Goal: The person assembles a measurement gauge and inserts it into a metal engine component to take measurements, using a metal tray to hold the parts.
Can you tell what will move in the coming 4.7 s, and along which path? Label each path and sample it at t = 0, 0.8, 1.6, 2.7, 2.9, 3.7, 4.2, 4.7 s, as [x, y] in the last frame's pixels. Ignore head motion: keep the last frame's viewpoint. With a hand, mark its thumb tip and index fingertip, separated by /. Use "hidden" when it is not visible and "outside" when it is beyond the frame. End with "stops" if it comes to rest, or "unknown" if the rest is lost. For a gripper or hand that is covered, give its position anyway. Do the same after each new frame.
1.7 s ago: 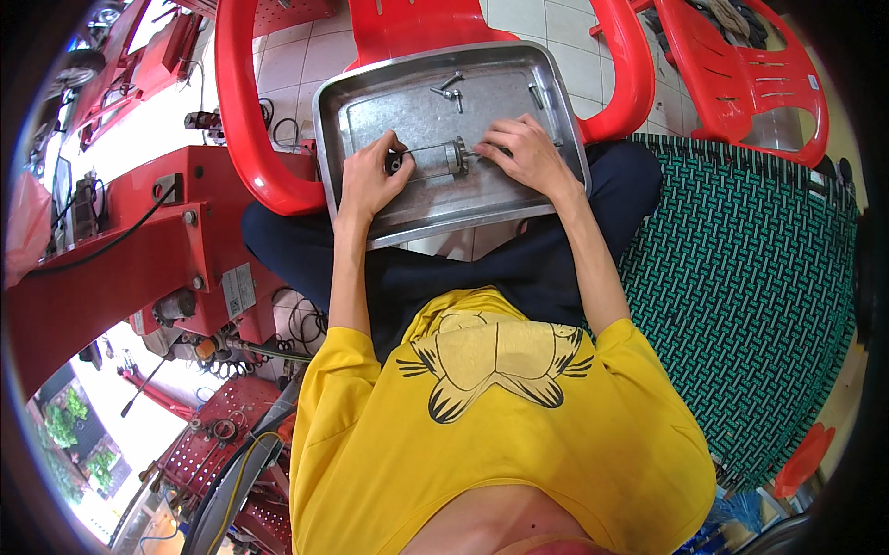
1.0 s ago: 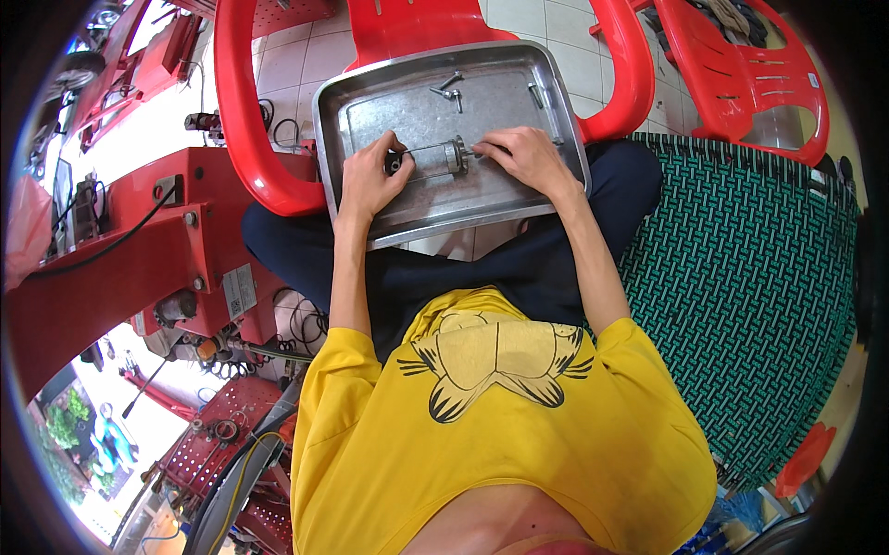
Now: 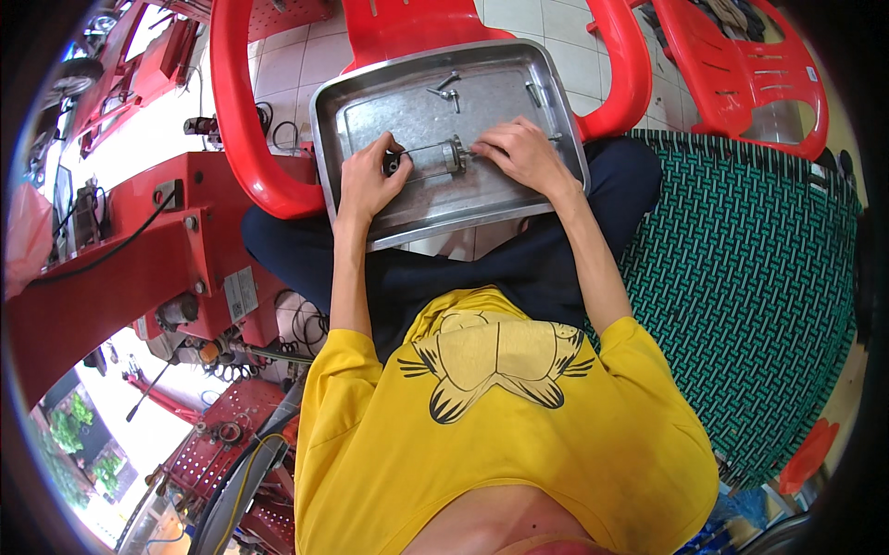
left hand: [407, 157]/[395, 152] [405, 157]/[395, 153] [406, 156]/[395, 152] [437, 176]/[408, 141] [436, 182]/[419, 145] [432, 177]/[411, 146] [425, 177]/[407, 145] [422, 175]/[408, 136]

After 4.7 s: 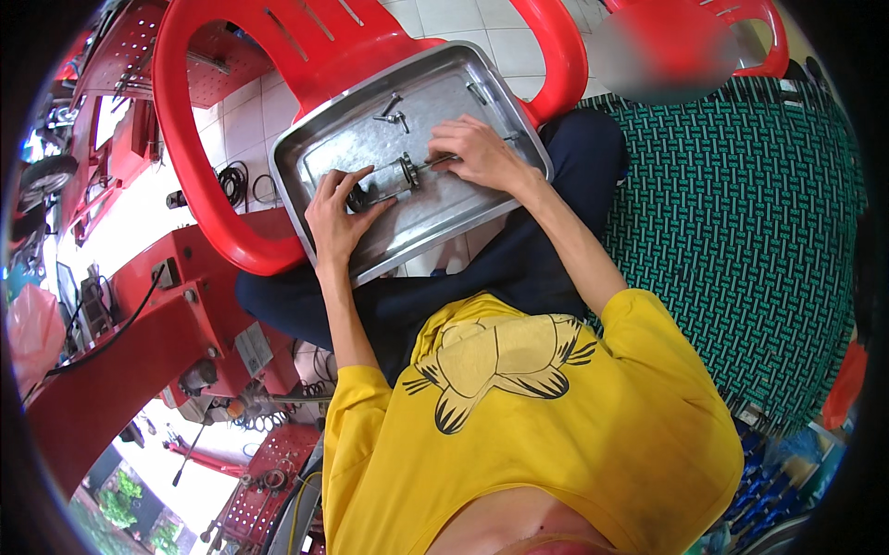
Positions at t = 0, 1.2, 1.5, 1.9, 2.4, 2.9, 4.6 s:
cylindrical metal engine component: [383, 183] [385, 183] [388, 188] [390, 189] [389, 190] [390, 186] [363, 193]
left hand: [390, 201]/[367, 168] [390, 200]/[373, 170] [392, 206]/[373, 179] [395, 206]/[376, 179] [401, 203]/[379, 176] [397, 203]/[373, 174] [380, 208]/[335, 177]

